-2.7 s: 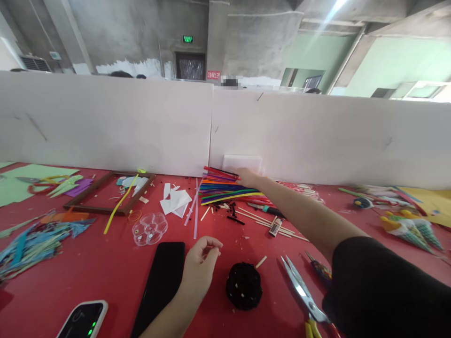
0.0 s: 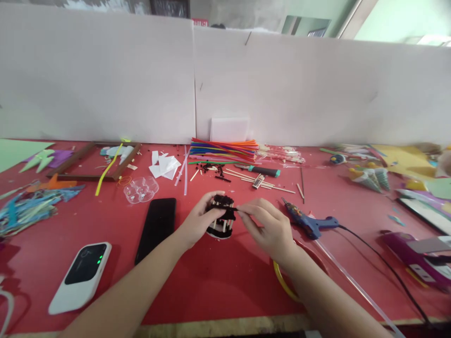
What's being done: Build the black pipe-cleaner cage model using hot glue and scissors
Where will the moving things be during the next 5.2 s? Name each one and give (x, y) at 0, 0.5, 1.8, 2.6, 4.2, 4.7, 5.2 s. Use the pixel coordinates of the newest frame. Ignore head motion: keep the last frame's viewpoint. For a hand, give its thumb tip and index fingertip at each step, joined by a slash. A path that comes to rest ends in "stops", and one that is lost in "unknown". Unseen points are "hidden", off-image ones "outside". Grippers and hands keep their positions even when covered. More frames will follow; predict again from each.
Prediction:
black pipe-cleaner cage model: (221, 216) (221, 216) (224, 216) (230, 217) (209, 195) (214, 193) (219, 199)
long black pipe cleaner: (241, 211) (245, 219) (252, 224) (262, 239) (249, 236) stops
blue hot glue gun: (307, 222) (307, 222) (307, 222) (307, 222) (306, 222) (352, 172) (287, 210)
left hand: (228, 210)/(223, 195) (234, 213)/(221, 199) (224, 207)/(224, 197) (223, 213)/(227, 198) (210, 191)/(205, 186) (213, 202)/(212, 182) (229, 207)/(211, 191)
right hand: (243, 212)/(236, 211) (240, 215)/(235, 215) (241, 218)/(238, 220) (245, 229)/(243, 235) (325, 227)/(303, 212) (326, 188)/(335, 186) (272, 214)/(270, 207)

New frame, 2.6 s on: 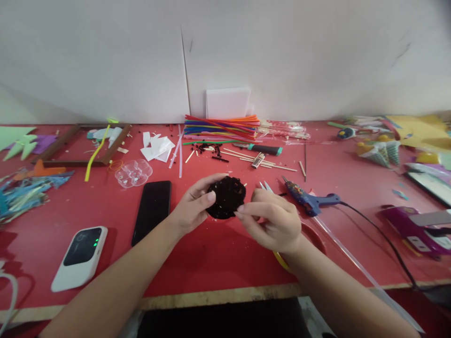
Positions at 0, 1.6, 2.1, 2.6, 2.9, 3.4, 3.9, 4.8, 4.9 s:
black pipe-cleaner cage model: (225, 197) (204, 175) (208, 173) (215, 180) (219, 183) stops
long black pipe cleaner: (259, 219) (249, 214) stops
blue hot glue gun: (308, 199) (307, 199) (368, 142) (287, 188) (271, 206) (268, 207) (272, 206) (278, 205) (279, 206)
left hand: (217, 194)/(223, 177) (203, 171)/(199, 166) (206, 183)/(206, 161) (225, 186)/(207, 172) (234, 194)/(212, 175) (235, 197)/(214, 178) (235, 195)/(215, 177) (230, 192)/(210, 175) (230, 192)/(212, 177)
right hand: (241, 209)/(238, 216) (326, 203)/(305, 190) (333, 163)/(344, 160) (271, 193)/(270, 185) (267, 208)/(263, 199) (267, 212)/(265, 204) (270, 210)/(269, 205) (274, 209)/(274, 204) (274, 209)/(274, 204)

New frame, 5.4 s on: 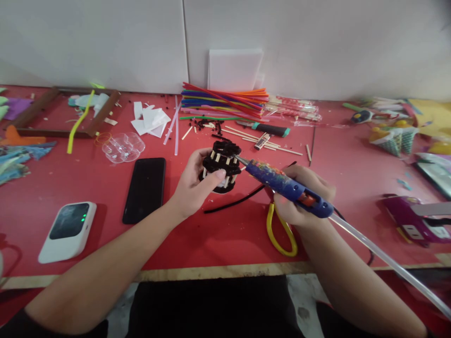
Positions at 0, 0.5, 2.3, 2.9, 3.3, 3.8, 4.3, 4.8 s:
black pipe-cleaner cage model: (221, 165) (220, 165) (263, 152) (240, 146) (218, 153) (202, 154) (223, 180) (223, 183)
long black pipe cleaner: (248, 196) (248, 196) (248, 196) (248, 196) (248, 196) (252, 185) (248, 175) (245, 175)
blue hot glue gun: (290, 188) (290, 186) (378, 163) (328, 183) (319, 182) stops
left hand: (224, 168)/(216, 155) (222, 169)/(216, 154) (259, 173)/(256, 145) (246, 165)/(241, 152) (227, 175)/(214, 151) (225, 170)/(203, 161) (240, 194)/(226, 175) (242, 187)/(226, 173)
right hand: (278, 193)/(279, 187) (280, 192)/(281, 187) (343, 178)/(349, 171) (346, 182)/(325, 176) (284, 181)/(275, 181) (227, 200)/(224, 208) (250, 177)/(245, 176) (253, 180)/(243, 178)

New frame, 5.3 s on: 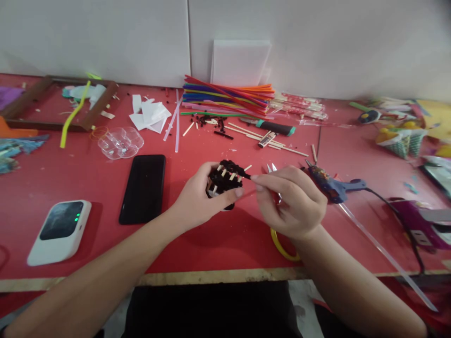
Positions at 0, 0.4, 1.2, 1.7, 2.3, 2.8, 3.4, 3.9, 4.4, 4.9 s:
black pipe-cleaner cage model: (225, 184) (226, 185) (224, 184) (224, 184) (224, 190) (225, 194) (223, 189) (225, 193) (226, 198) (227, 199)
long black pipe cleaner: (250, 177) (252, 183) (254, 190) (255, 188) (269, 186) (270, 187) (263, 191) (266, 187) (258, 187) (258, 187)
left hand: (244, 191)/(225, 172) (247, 195)/(226, 173) (233, 179)/(226, 172) (230, 170)/(226, 171) (225, 169)/(229, 174) (227, 171)/(232, 174) (223, 170)/(226, 174) (226, 172)/(228, 175) (229, 176)/(236, 177) (230, 175)/(233, 184)
right hand: (261, 182)/(251, 182) (255, 184)/(243, 184) (250, 186)/(239, 189) (250, 185)/(243, 183) (257, 182)/(254, 184) (261, 184)/(260, 187) (254, 187)/(255, 190) (256, 184)/(254, 190) (256, 188)/(260, 195) (254, 188)/(257, 196)

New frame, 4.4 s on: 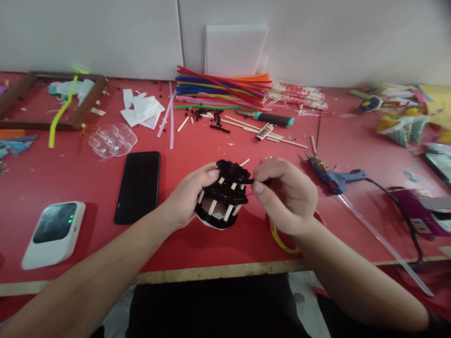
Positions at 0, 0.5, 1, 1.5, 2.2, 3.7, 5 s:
black pipe-cleaner cage model: (223, 193) (223, 195) (224, 190) (225, 189) (228, 197) (234, 176) (233, 175)
long black pipe cleaner: (255, 181) (255, 181) (256, 191) stops
left hand: (225, 171)/(233, 172) (226, 170)/(230, 179) (226, 173)/(228, 169) (227, 174)/(230, 168) (230, 180)/(234, 175) (218, 173)/(227, 164) (236, 199)/(234, 157)
right hand: (254, 183)/(257, 189) (251, 182)/(255, 190) (257, 192)/(262, 198) (253, 188)/(259, 193) (255, 192)/(264, 189) (247, 188)/(248, 191) (247, 188)/(247, 191)

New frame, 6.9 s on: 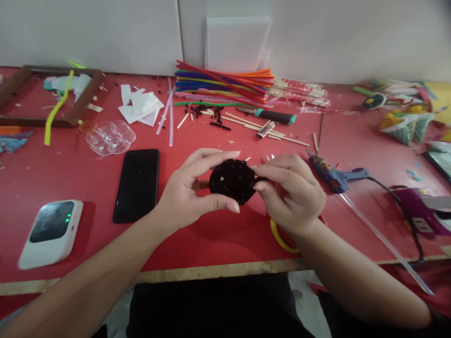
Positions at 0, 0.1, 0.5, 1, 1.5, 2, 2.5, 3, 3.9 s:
black pipe-cleaner cage model: (232, 183) (232, 183) (236, 183) (238, 178) (230, 186) (232, 186) (230, 191) (222, 178) (216, 174)
long black pipe cleaner: (261, 179) (261, 179) (263, 178) (266, 175) (258, 179) (257, 178) (252, 181) (249, 184) (251, 193)
left hand: (244, 212)/(242, 155) (244, 212)/(243, 156) (241, 229)/(231, 143) (204, 150)/(197, 156) (240, 200)/(236, 154) (240, 198)/(237, 158) (235, 196)/(238, 164) (228, 186)/(230, 154) (220, 180)/(225, 152)
right hand: (251, 184)/(245, 173) (251, 183)/(246, 174) (249, 181)/(251, 176) (252, 175)/(252, 173) (244, 181)/(244, 178) (247, 178)/(246, 177) (245, 181)/(243, 181) (244, 184)/(245, 183) (238, 190)/(234, 191)

